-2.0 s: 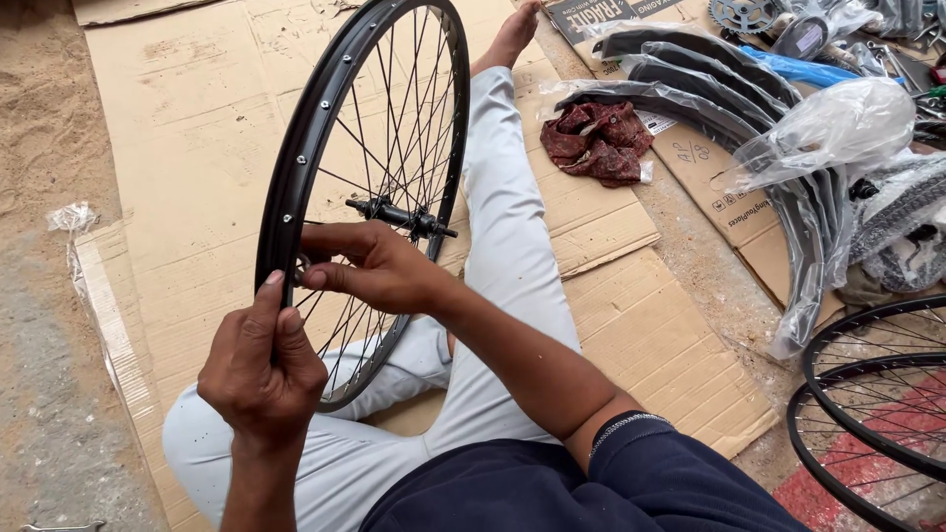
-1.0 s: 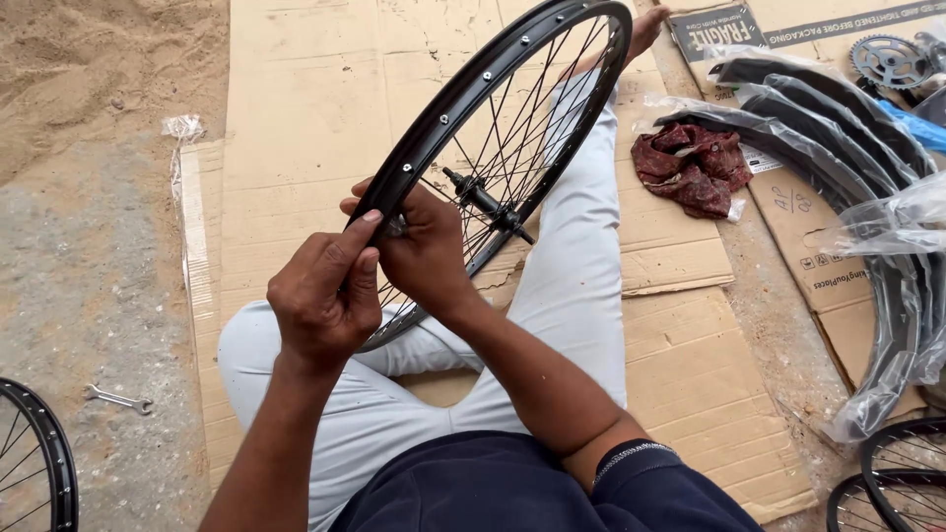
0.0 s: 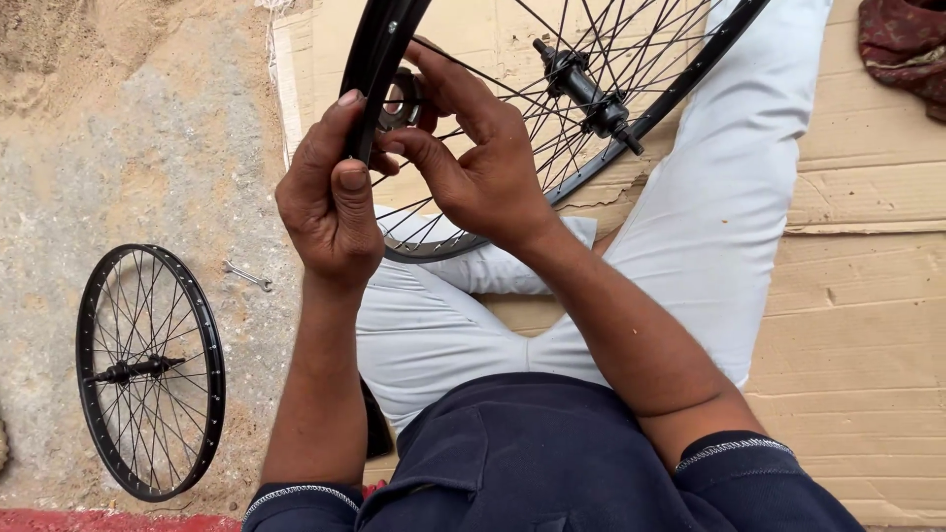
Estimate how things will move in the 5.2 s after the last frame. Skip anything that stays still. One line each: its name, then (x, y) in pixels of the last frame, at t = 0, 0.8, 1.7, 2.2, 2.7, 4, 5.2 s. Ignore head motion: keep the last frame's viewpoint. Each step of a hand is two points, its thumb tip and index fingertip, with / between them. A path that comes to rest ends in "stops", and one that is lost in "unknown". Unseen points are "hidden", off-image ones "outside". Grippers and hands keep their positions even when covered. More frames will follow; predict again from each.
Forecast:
black spoked bicycle wheel: (569, 81) (434, 180) (531, 128) (529, 81) (528, 73) (527, 81) (536, 26)
round metal spoke wrench: (399, 100) hidden hidden (372, 98) (379, 112) (407, 132) (499, 126)
left hand: (355, 167)/(352, 106) (351, 178)/(360, 136) (336, 154)/(343, 92) (333, 150)/(324, 87) (347, 155)/(341, 100) (371, 163)/(366, 114) (446, 171)/(431, 115)

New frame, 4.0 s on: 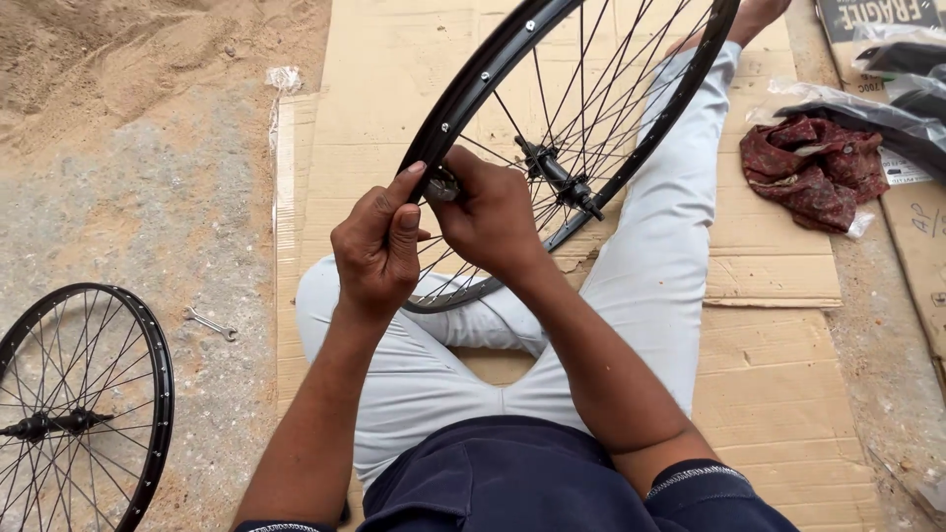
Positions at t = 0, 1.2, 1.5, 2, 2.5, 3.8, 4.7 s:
black spoked bicycle wheel: (554, 160) (573, 122) (573, 124) (555, 151) (602, 157) (581, 169) (554, 180)
round metal spoke wrench: (442, 186) (515, 192) (530, 180) (568, 135) hidden (443, 187) (411, 180)
left hand: (418, 204)/(420, 165) (481, 218)/(478, 173) (498, 207)/(492, 161) (468, 237)/(466, 174) (465, 228)/(479, 165) (418, 220)/(418, 176) (384, 221)/(363, 182)
right hand: (437, 192)/(438, 169) (494, 182)/(495, 166) (501, 188)/(514, 161) (562, 161)/(567, 142) (532, 165)/(513, 171) (425, 192)/(433, 150) (395, 191)/(407, 143)

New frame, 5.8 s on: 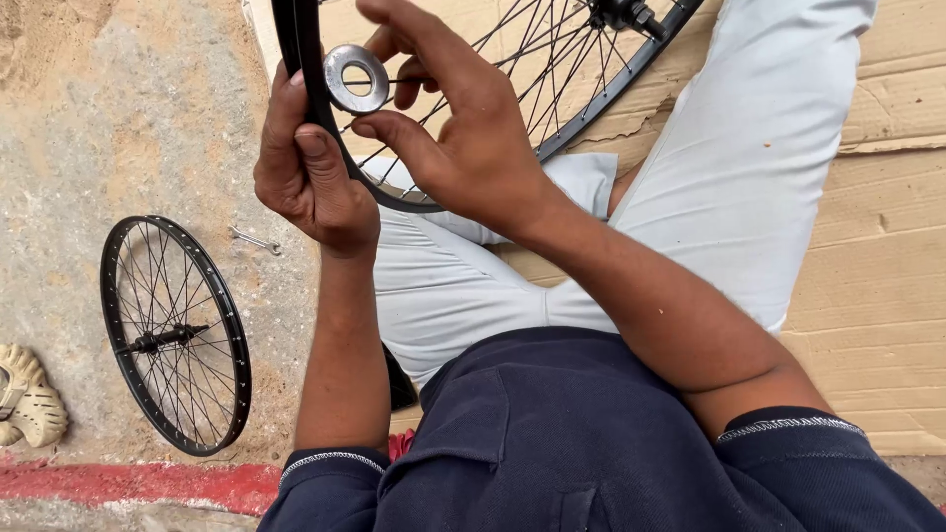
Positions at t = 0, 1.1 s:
right hand: (344, 85)/(338, 23) (373, 96)/(361, 29)

